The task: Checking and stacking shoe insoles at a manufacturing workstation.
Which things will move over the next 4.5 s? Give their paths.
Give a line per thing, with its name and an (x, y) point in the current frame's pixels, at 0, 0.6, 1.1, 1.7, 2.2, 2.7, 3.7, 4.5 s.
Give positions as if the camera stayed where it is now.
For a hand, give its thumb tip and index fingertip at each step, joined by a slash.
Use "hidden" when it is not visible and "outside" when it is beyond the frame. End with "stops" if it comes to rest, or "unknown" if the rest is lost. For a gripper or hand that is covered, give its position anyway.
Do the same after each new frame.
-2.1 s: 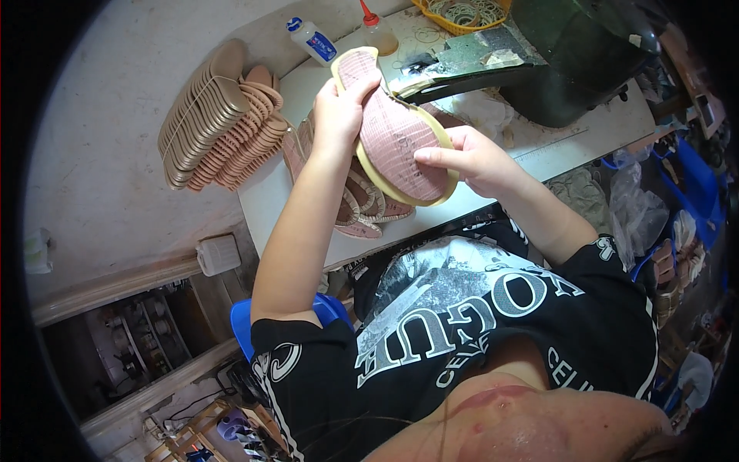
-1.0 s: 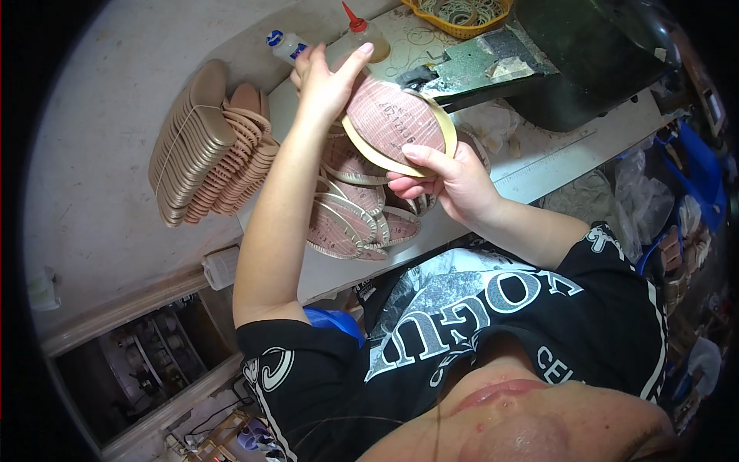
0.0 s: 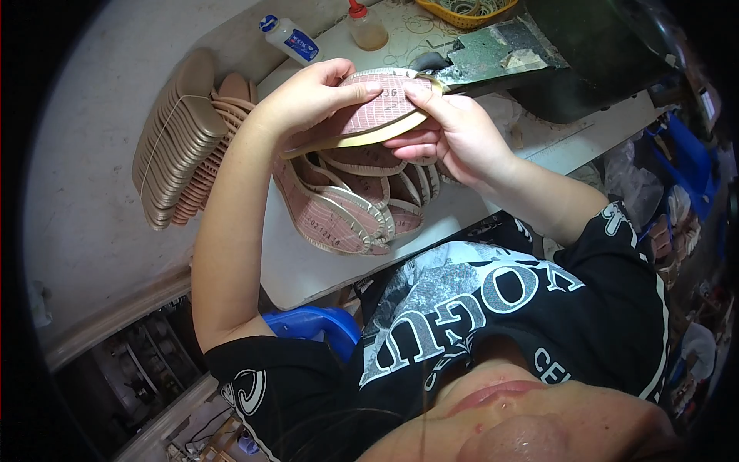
pink insole with gold edging: (364, 113) (413, 157) (424, 138) (416, 110) (397, 79) (374, 100) (373, 166) (451, 131)
left hand: (381, 90)/(362, 97) (406, 94)/(394, 134) (403, 104)/(385, 129) (375, 63)/(358, 92) (390, 72)/(390, 39) (387, 85)/(361, 88) (400, 101)/(389, 122) (408, 82)/(391, 122)
right hand: (416, 87)/(392, 104) (429, 127)/(415, 135) (429, 120)/(414, 129) (441, 159)/(424, 176) (414, 102)/(393, 125) (421, 92)/(397, 113) (421, 78)/(404, 94) (465, 130)/(453, 145)

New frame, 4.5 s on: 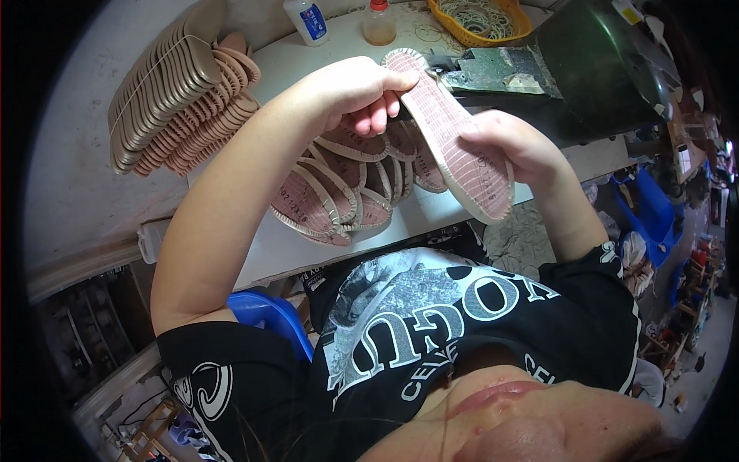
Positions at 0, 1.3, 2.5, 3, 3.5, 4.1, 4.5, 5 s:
pink insole with gold edging: (448, 129) (404, 166) (400, 172) (403, 166) (407, 160) (376, 118) (370, 230) (398, 260)
left hand: (418, 77)/(392, 109) (406, 180)/(408, 170) (409, 182)/(409, 178) (418, 166)/(401, 148) (376, 84)/(371, 97) (358, 48)/(355, 59) (380, 168)/(410, 151) (412, 186)/(431, 171)
right hand: (464, 130)/(446, 144) (440, 180)/(459, 177) (426, 186)/(437, 175) (433, 171)/(441, 171) (443, 203)/(417, 191) (387, 166)/(399, 175) (372, 258)/(389, 259) (432, 202)/(440, 153)

